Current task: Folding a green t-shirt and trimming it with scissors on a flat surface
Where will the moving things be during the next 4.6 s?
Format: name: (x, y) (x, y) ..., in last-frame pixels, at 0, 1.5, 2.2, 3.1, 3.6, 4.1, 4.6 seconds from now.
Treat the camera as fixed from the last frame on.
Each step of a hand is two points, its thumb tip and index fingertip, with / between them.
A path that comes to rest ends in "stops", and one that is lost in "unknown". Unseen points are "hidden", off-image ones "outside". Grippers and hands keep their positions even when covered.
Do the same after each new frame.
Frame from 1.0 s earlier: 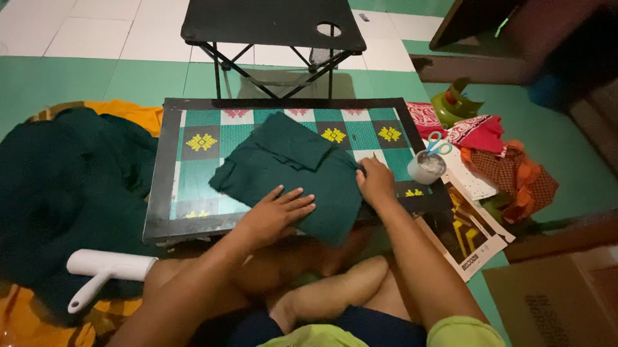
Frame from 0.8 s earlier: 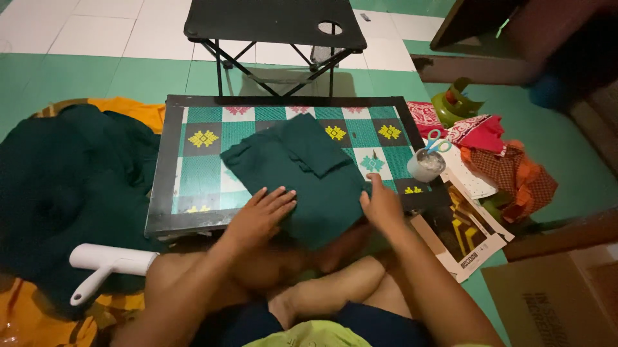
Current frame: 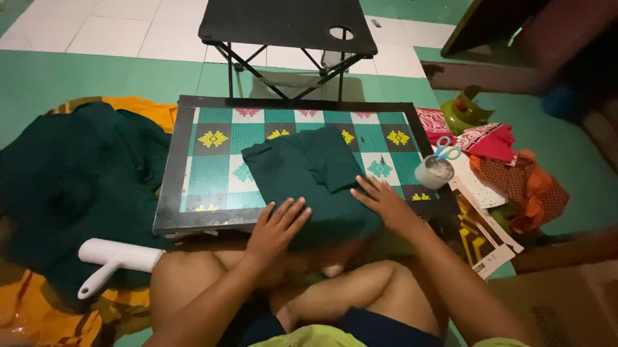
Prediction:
dark green folded t-shirt: (311, 185) (294, 169) (298, 169) (297, 181) (290, 181) stops
left hand: (297, 228)/(311, 211) (245, 179)/(245, 156) (267, 200)/(270, 181) (244, 139)/(240, 138) (237, 148)/(228, 146) (256, 186)/(238, 171) (252, 184)/(236, 171)
right hand: (375, 210)/(351, 192) (335, 149)/(346, 143) (351, 197)/(331, 160) (346, 169)/(346, 156) (334, 166)/(343, 155) (325, 181)/(338, 173) (328, 179)/(340, 173)

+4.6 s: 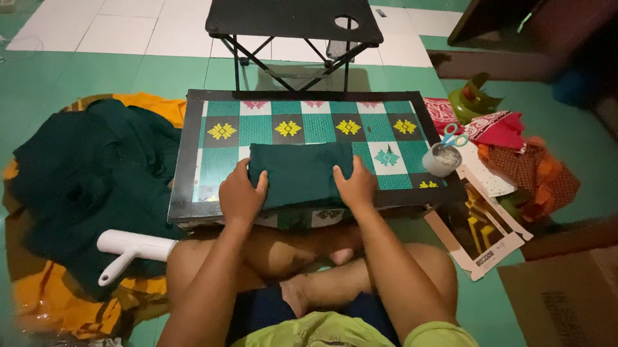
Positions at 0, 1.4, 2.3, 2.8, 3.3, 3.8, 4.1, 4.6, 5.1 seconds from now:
dark green folded t-shirt: (301, 173) (318, 165) (341, 8) outside (257, 23) outside (342, 1) outside outside
left hand: (264, 173)/(248, 161) (264, 170)/(251, 161) (268, 170)/(260, 163) (270, 175)/(261, 166) (273, 178)/(263, 172) (274, 185)/(260, 180) (272, 188)/(261, 186) (270, 190)/(259, 187) (270, 181)/(265, 173)
right hand: (338, 167)/(350, 162) (359, 150)/(363, 148) (379, 5)/(382, 11) outside (266, 20)/(268, 19) (357, 6)/(363, 5) (377, 20)/(384, 23) (373, 10)/outside (303, 77)/(318, 52)

